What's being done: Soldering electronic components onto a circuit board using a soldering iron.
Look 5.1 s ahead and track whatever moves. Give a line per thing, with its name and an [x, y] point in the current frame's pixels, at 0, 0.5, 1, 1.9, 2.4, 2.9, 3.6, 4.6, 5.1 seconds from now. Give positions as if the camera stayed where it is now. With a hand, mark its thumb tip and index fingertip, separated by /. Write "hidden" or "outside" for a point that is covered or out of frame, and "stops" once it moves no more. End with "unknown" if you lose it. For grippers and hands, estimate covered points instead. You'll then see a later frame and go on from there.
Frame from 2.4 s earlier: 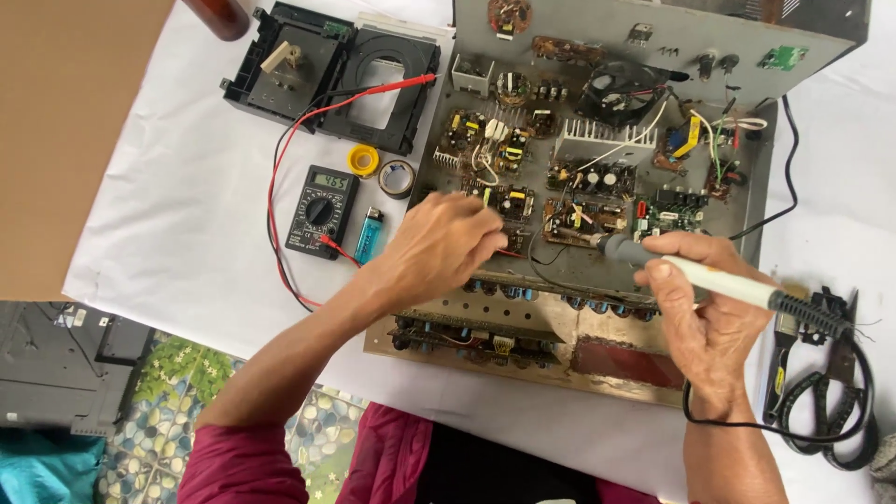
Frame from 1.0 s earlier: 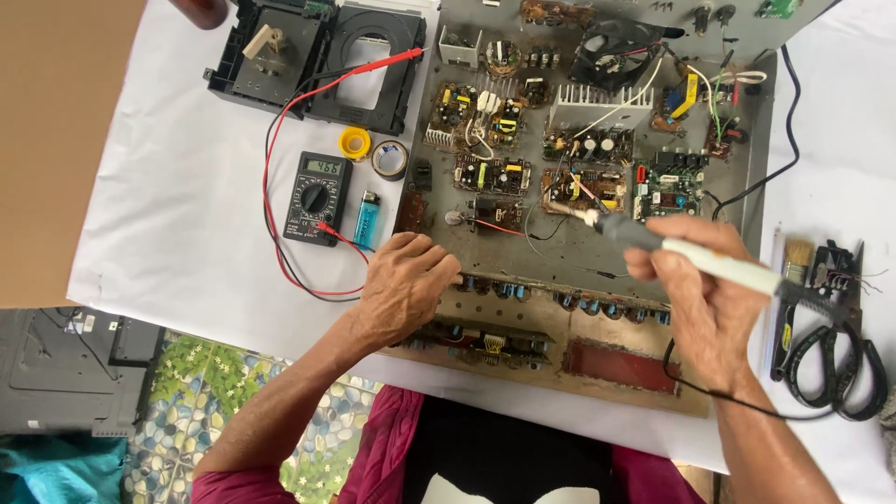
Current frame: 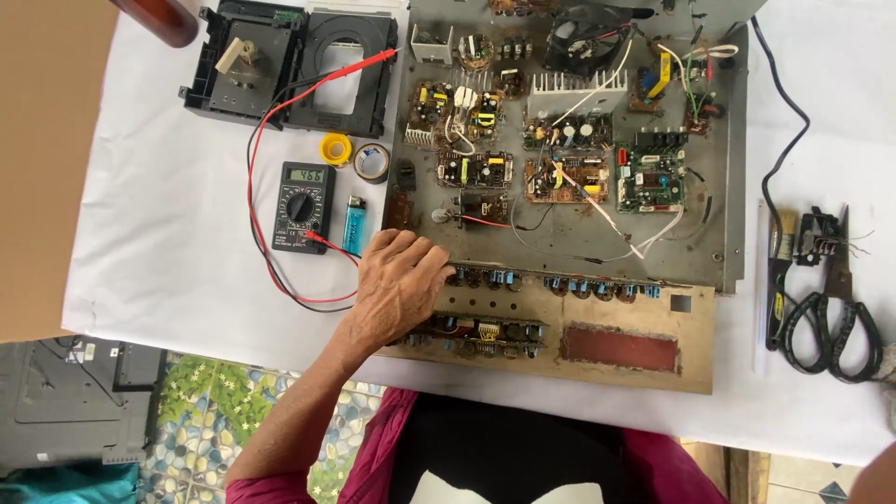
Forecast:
white and grey soldering iron: hidden hidden outside [561, 47] [554, 52] [535, 69] [529, 72] [510, 90] [510, 93]

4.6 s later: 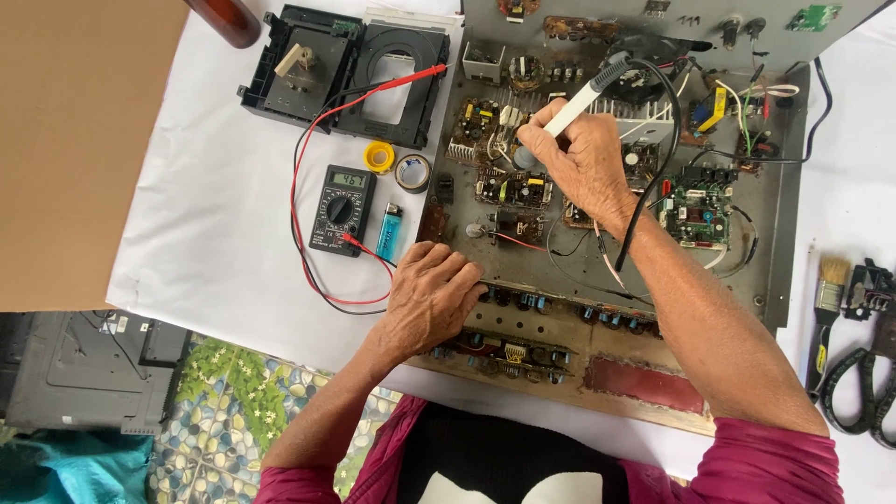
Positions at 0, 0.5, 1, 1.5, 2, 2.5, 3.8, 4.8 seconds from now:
white and grey soldering iron: [568, 113] [568, 116] [531, 153] [524, 157] [535, 140] [544, 149] [539, 149] [537, 146]
left hand: [485, 282]/[474, 280] [485, 284]/[473, 281] [485, 282]/[472, 282] [486, 284]/[472, 281] [466, 228]/[469, 210] [478, 208]/[484, 174] stops
right hand: [519, 123]/[524, 139] [514, 125]/[523, 142] [497, 162]/[505, 169] [490, 169]/[507, 174] [492, 163]/[506, 166] [509, 157]/[519, 166] [502, 162]/[529, 164] [495, 170]/[519, 171]

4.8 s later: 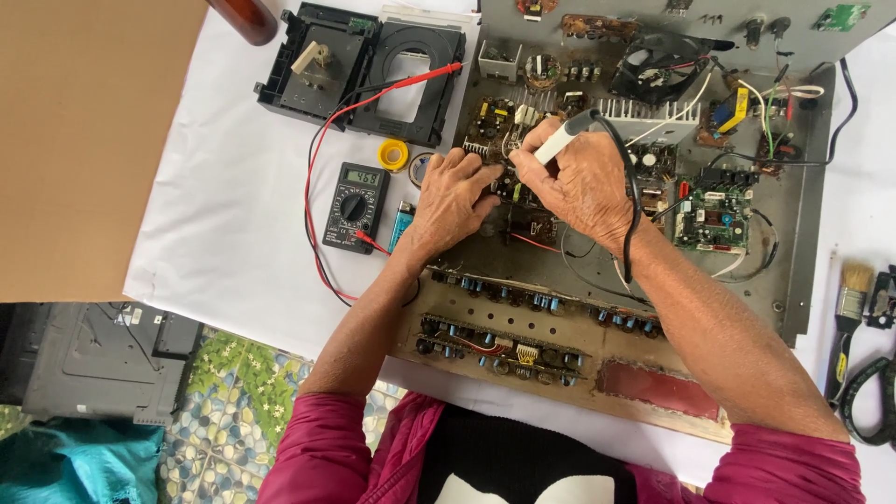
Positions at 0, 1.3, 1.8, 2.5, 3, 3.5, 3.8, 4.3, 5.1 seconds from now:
white and grey soldering iron: [553, 144] [587, 114] [590, 113] [591, 112] [588, 111] [583, 109] [580, 108] [582, 108] [597, 112]
left hand: [494, 201]/[499, 172] [496, 200]/[493, 179] [495, 200]/[492, 179] [494, 200]/[493, 177] [494, 199]/[492, 178] [495, 199]/[493, 178] [495, 199]/[493, 178] [495, 198]/[492, 179] [402, 162]/[395, 143]
right hand: [510, 168]/[534, 169] [565, 122]/[578, 148] [562, 124]/[565, 150] [569, 121]/[573, 143] [565, 124]/[569, 144] [567, 125]/[572, 146] [565, 127]/[571, 144] [561, 126]/[568, 149] [562, 119]/[568, 138]

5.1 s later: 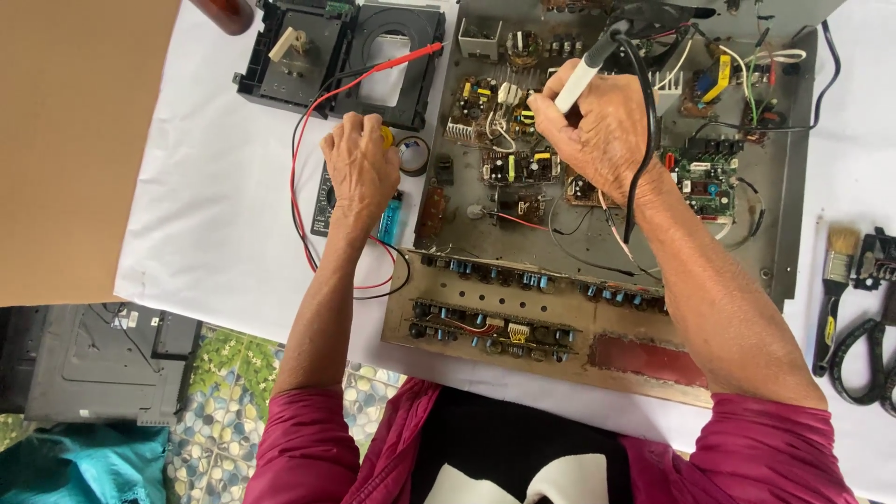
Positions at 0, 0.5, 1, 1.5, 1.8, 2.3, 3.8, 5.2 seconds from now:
white and grey soldering iron: [577, 84] [627, 62] [660, 57] [757, 148] [822, 211] [725, 200] [710, 169] [780, 182]
yellow solder wire spool: [385, 137] [381, 139] [385, 132] [551, 178] [605, 168] [618, 168] [619, 138] [571, 165]
left hand: [386, 147]/[378, 128] [376, 152]/[374, 125] [387, 153]/[381, 119] [537, 196]/[549, 161] [588, 192]/[594, 152] [620, 191]/[612, 155] [643, 151]/[648, 136] [542, 165]/[557, 174]
right hand: [543, 93]/[549, 112] [577, 58]/[577, 81] [602, 44]/[599, 70] [683, 125]/[670, 159] [753, 180]/[744, 177] [702, 178]/[688, 174] [687, 147]/[694, 158] [739, 160]/[717, 162]

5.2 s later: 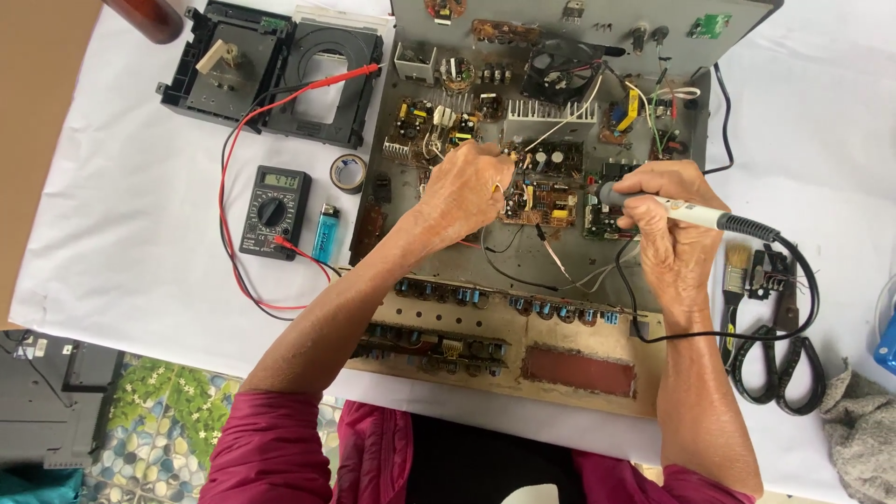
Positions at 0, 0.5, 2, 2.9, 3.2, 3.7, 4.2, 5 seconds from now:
white and grey soldering iron: [672, 209] [651, 214] [633, 217] [633, 214] [633, 215] [633, 215] [633, 215] [627, 222]
left hand: [476, 188]/[489, 196] [483, 209]/[495, 203] [512, 205]/[512, 206] stops
right hand: [638, 188]/[621, 189] [595, 203]/[609, 192] [583, 217]/[588, 205] [584, 217]/[589, 203] [584, 217]/[589, 204] [582, 217]/[588, 203] [581, 215]/[589, 201] [575, 222]/[583, 204]

